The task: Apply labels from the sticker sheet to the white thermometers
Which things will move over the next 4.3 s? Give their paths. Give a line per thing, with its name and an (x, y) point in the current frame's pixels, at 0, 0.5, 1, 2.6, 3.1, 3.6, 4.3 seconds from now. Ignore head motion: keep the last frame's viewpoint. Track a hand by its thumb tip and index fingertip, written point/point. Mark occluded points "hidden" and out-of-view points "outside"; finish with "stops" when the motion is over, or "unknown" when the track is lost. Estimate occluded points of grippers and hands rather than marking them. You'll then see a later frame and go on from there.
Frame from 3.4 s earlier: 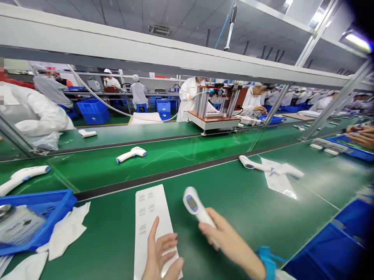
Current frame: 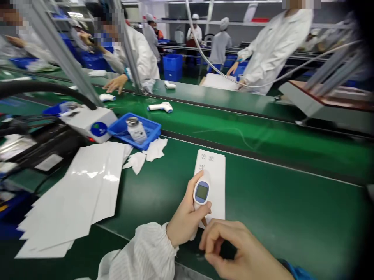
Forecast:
white infrared thermometer: (200, 201) (207, 198) (209, 199) (210, 199) (209, 200) (208, 201) (208, 185)
left hand: (213, 200)/(202, 172) (216, 201)/(206, 174) (215, 202)/(208, 174) (214, 202)/(210, 174) unknown
right hand: (210, 252)/(212, 258) (216, 189)/(216, 192) (217, 185)/(218, 187) (218, 184)/(219, 188) (218, 183)/(219, 187) (216, 184)/(216, 187) (221, 188)/(223, 194)

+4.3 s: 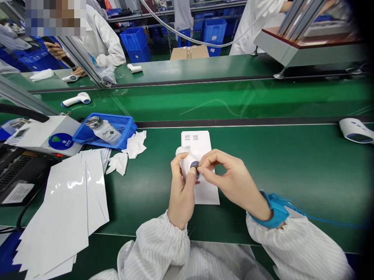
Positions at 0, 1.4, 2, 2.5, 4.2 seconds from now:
white infrared thermometer: (189, 167) (188, 179) (212, 75) stops
white infrared thermometer: (356, 131) (356, 131) (356, 131) (344, 126) (185, 180)
left hand: (191, 165)/(187, 155) (198, 176)/(180, 155) (194, 160)/(192, 157) (197, 160)/(195, 158) (191, 168)/(181, 153)
right hand: (200, 167)/(203, 172) (194, 175)/(190, 163) (226, 106)/(230, 98) (333, 129)/(343, 126) (189, 145)/(186, 148)

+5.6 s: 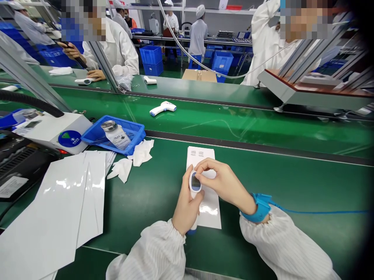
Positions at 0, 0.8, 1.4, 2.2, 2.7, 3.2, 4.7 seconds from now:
white infrared thermometer: (195, 193) (194, 193) (194, 195) (194, 198) (191, 190) (186, 176) (196, 201)
right hand: (199, 175)/(199, 178) (198, 173)/(197, 176) (198, 174)/(197, 176) (197, 174)/(195, 176) (198, 173)/(200, 176) (198, 186)/(198, 173) (211, 202)/(199, 190)

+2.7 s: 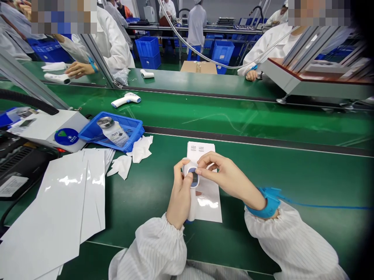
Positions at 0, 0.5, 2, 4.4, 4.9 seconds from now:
white infrared thermometer: (191, 185) (186, 171) (196, 194) (187, 106) (187, 106)
white infrared thermometer: hidden hidden hidden (242, 161) outside
left hand: (189, 170)/(189, 163) (189, 171)/(186, 161) (209, 214)/(205, 171) (224, 176)/(191, 148) outside
right hand: (197, 168)/(200, 172) (197, 182)/(198, 169) (211, 198)/(199, 187) (255, 191)/(250, 181) (200, 205)/(195, 182)

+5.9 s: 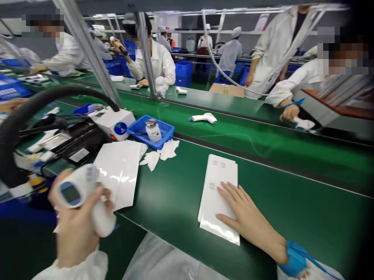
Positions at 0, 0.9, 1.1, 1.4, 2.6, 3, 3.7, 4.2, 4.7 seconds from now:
white infrared thermometer: (87, 196) (207, 172) (214, 185) (215, 199) (216, 201) (216, 202) (217, 203) (218, 196) (217, 181)
left hand: (108, 185)/(66, 172) (217, 170)/(210, 153) (227, 183)/(218, 161) (228, 197)/(215, 175) (227, 204)/(216, 175) (220, 193)/(215, 176) (221, 195)/(216, 177) (219, 180)/(219, 176) (220, 182)/(219, 171)
right hand: (217, 212)/(216, 187) (215, 193)/(215, 195) (223, 192)/(224, 196) (225, 187)/(224, 189) (225, 184)/(225, 186) (227, 186)/(227, 187) (227, 188)/(226, 188) (233, 180)/(231, 183) (227, 190)/(232, 190)

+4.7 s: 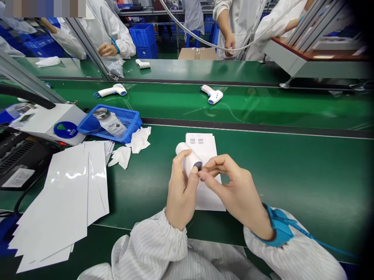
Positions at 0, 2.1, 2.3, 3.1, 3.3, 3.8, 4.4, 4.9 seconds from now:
white infrared thermometer: (191, 165) (152, 157) (157, 157) (192, 157) (192, 159) (194, 167) stops
white infrared thermometer: (212, 94) (196, 90) (228, 114) (282, 149) stops
left hand: (193, 165)/(191, 153) (156, 149)/(142, 136) (160, 146)/(148, 134) (199, 161)/(186, 134) (202, 157)/(186, 133) (206, 162)/(189, 135) (209, 165)/(191, 135) (208, 166)/(190, 135)
right hand: (200, 173)/(205, 171) (202, 100)/(200, 98) (236, 116)/(228, 110) (203, 145)/(204, 150) (201, 152)/(203, 152) (198, 153)/(202, 148) (201, 151)/(206, 147) (201, 152)/(206, 147)

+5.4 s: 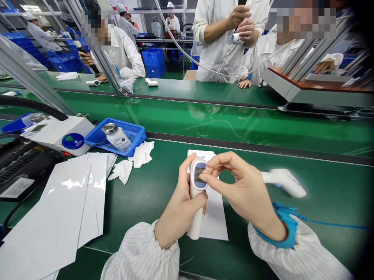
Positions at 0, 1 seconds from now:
left hand: (209, 192)/(193, 156) (203, 185)/(193, 158)
right hand: (203, 174)/(209, 170) (204, 167)/(210, 161)

